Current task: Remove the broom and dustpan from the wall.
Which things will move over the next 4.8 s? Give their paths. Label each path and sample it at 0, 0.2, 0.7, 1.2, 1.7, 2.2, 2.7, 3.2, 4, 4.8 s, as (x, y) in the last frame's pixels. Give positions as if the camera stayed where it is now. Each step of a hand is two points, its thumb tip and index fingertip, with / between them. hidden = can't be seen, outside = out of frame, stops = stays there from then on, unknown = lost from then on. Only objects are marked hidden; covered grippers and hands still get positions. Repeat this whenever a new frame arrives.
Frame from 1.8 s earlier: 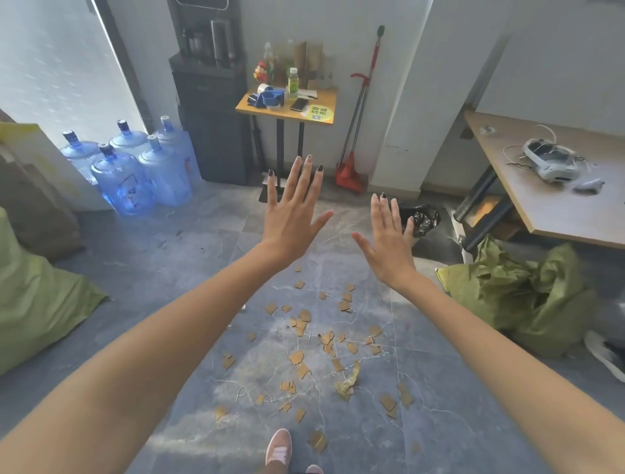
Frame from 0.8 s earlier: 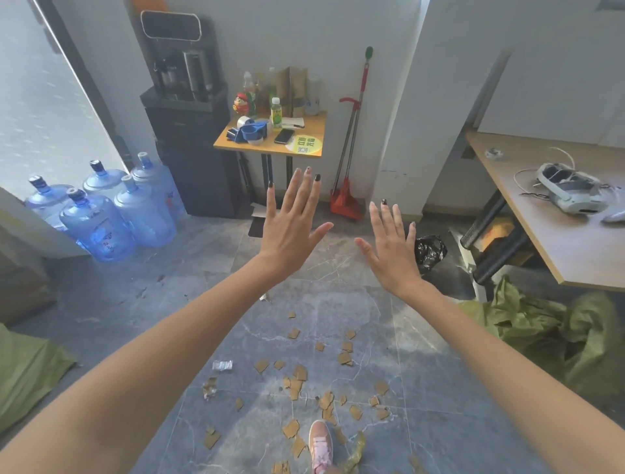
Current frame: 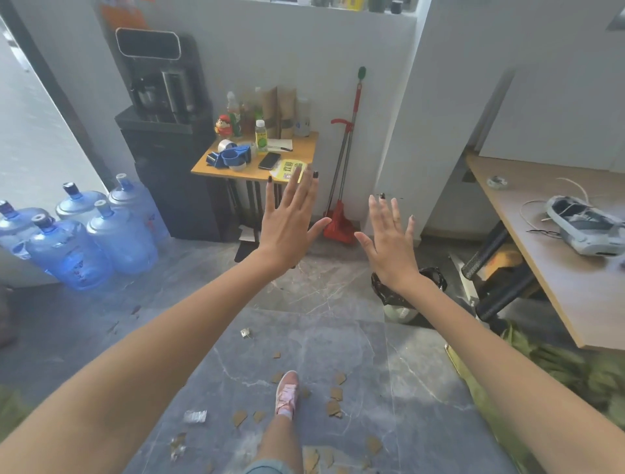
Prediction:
red long-handled dustpan: (337, 223) (337, 223) (337, 223) (337, 223) (337, 223) (337, 223) (337, 223) (337, 223) (336, 197) (339, 193)
left hand: (328, 216)/(312, 174) (337, 196)/(322, 156) (329, 128)/(317, 94) (330, 104)/(322, 79) (356, 92)/(348, 72) (363, 83)/(355, 65) (352, 78)/(346, 61) (352, 94)/(350, 79) (339, 128)/(340, 122) (344, 118)/(342, 117)
right hand: (358, 230)/(374, 198) (352, 208)/(367, 179) (353, 135)/(368, 108) (345, 113)/(359, 92) (368, 91)/(378, 74) (373, 87)/(380, 70) (363, 80)/(370, 65) (360, 85)/(364, 82) (355, 106)/(354, 104) (355, 95)/(353, 94)

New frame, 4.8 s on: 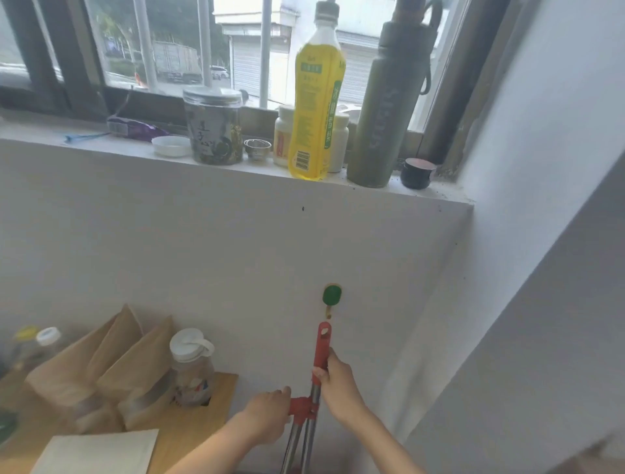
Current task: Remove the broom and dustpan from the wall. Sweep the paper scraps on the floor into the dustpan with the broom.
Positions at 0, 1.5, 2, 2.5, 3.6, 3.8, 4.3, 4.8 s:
red long-handled dustpan: (294, 440) outside outside outside outside hidden hidden hidden

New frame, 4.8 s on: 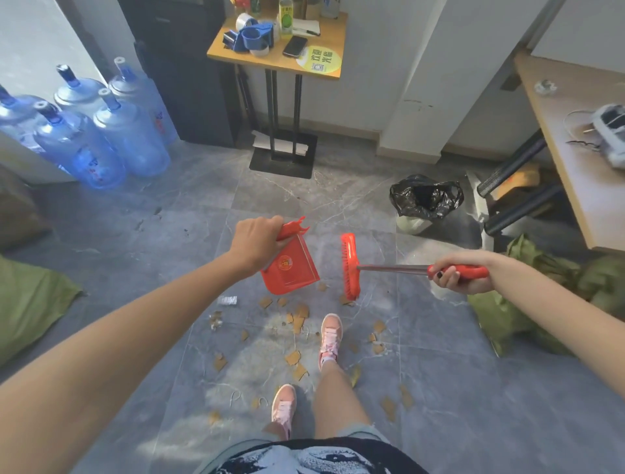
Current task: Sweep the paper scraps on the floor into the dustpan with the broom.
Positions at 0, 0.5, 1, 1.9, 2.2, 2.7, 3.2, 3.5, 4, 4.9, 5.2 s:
red broom: (386, 269) (382, 315) (416, 363) (428, 400) (410, 393) (412, 398) (421, 402) (414, 364) (378, 311) (374, 384) (421, 383)
red long-handled dustpan: (286, 263) (280, 323) (305, 384) (320, 434) (275, 443) outside (303, 469) (308, 427) (304, 364) (301, 388) (304, 392)
brown paper scraps: (300, 327) (300, 327) (300, 327) (300, 327) (300, 327) (300, 327) (300, 327) (300, 327) (300, 327) (341, 367) (349, 392)
left hand: (293, 234)/(273, 234) (284, 287)/(260, 287) (311, 349)/(283, 347) (308, 388)/(279, 394) (268, 401)/(239, 413) (252, 410)/(228, 425) (285, 418)/(260, 435) (295, 393)/(277, 411) (278, 359)/(267, 380) (284, 385)/(269, 402) (288, 389)/(274, 408)
right hand: (430, 272)/(431, 270) (413, 327)/(417, 326) (447, 380)/(453, 381) (461, 423)/(466, 426) (433, 423)/(437, 423) (441, 425)/(443, 423) (452, 429)/(453, 428) (428, 394)/(428, 393) (385, 343)/(383, 341) (395, 438)/(395, 442) (448, 433)/(448, 437)

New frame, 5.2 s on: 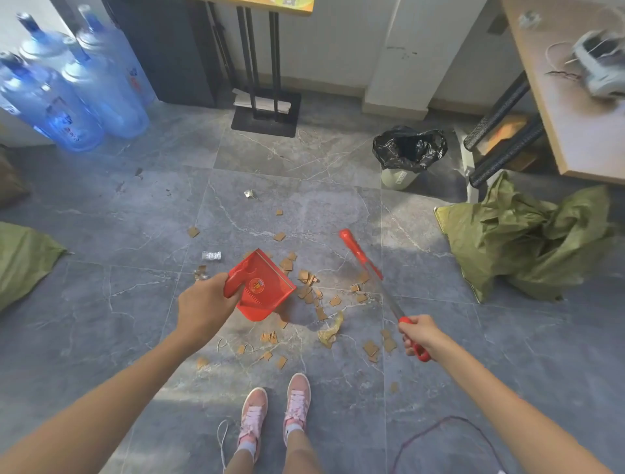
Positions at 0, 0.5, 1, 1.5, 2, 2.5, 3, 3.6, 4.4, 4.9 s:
red broom: (381, 289) (363, 315) (311, 320) (351, 327) (398, 357) (351, 349) (383, 364) (437, 424) (281, 356) (262, 294)
red long-handled dustpan: (257, 285) (249, 289) (209, 305) (206, 304) (237, 305) (256, 303) (278, 307) (298, 306) (206, 306) (140, 292)
brown paper scraps: (310, 290) (310, 290) (287, 301) (309, 310) (309, 310) (309, 310) (309, 310) (309, 310) (285, 315) (277, 292)
crumpled yellow paper: (330, 330) (330, 330) (316, 335) (314, 340) stops
left hand: (242, 283)/(226, 296) (232, 291)/(216, 302) (198, 296)/(174, 313) (198, 299)/(175, 311) (223, 305)/(200, 316) (239, 306)/(217, 316) (256, 294)/(233, 306) (271, 291)/(249, 304) (182, 290)/(160, 306) (121, 263)/(103, 284)
right hand: (405, 332)/(403, 333) (374, 355)/(373, 350) (328, 350)/(329, 351) (373, 356)/(374, 351) (413, 391)/(412, 384) (346, 380)/(348, 377) (400, 407)/(406, 409) (447, 455)/(456, 452) (293, 383)/(294, 384) (280, 313)/(279, 309)

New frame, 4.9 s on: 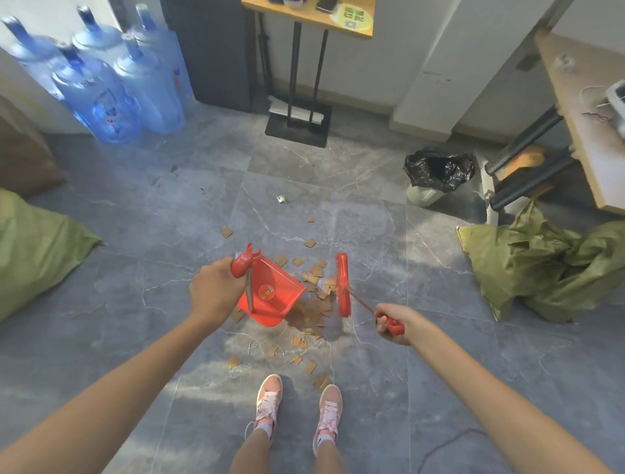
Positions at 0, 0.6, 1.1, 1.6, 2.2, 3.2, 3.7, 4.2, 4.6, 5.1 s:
red broom: (359, 300) (308, 195) (287, 212) (325, 277) (347, 283) (232, 227) (295, 262) (337, 290) (343, 322) (292, 360)
red long-handled dustpan: (266, 291) (264, 237) (252, 242) (251, 262) (250, 298) (226, 258) (242, 273) (265, 306) (231, 301) (233, 271)
left hand: (248, 263)/(235, 281) (246, 225)/(233, 242) (234, 241)/(223, 255) (234, 254)/(220, 274) (224, 276)/(217, 298) (220, 250)/(209, 265) (231, 266)/(215, 286) (231, 294)/(220, 312) (202, 283)/(190, 300) (202, 266)/(189, 281)
right hand: (376, 318)/(380, 315) (312, 225)/(310, 219) (306, 246)/(305, 246) (363, 320)/(355, 317) (390, 326)/(381, 314) (273, 247)/(268, 248) (353, 296)/(345, 293) (391, 341)/(385, 326) (393, 365)/(383, 357) (342, 397)/(341, 395)

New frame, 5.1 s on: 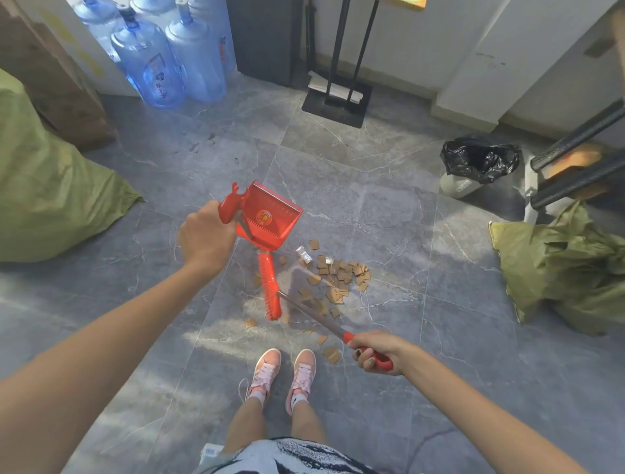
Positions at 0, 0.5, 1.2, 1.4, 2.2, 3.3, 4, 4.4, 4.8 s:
red broom: (308, 310) (295, 318) (349, 288) (339, 291) (330, 244) (343, 307) (356, 300) (357, 302) (379, 309)
red long-handled dustpan: (263, 217) (285, 225) (294, 210) (290, 204) (288, 157) (292, 203) (283, 209) (278, 231) (268, 238)
brown paper scraps: (337, 280) (337, 280) (342, 275) (343, 276) (343, 276) (343, 276) (352, 280) (354, 292) (354, 292)
silver wrapper: (304, 255) (304, 255) (304, 255) (304, 255) (312, 236) (341, 261) (341, 261) (341, 261) hidden
left hand: (236, 207)/(223, 220) (257, 213)/(243, 228) (258, 197)/(246, 211) (256, 189)/(244, 203) (257, 135)/(243, 146) (245, 175)/(227, 187) (233, 187)/(214, 199) (226, 199)/(209, 211) (225, 207)/(209, 215)
right hand: (351, 349)/(351, 347) (328, 349)/(331, 348) (384, 316)/(386, 317) (382, 320)/(382, 320) (355, 264)/(354, 264) (386, 342)/(394, 343) (391, 327)/(389, 326) (395, 346)/(390, 340) (419, 353)/(426, 354)

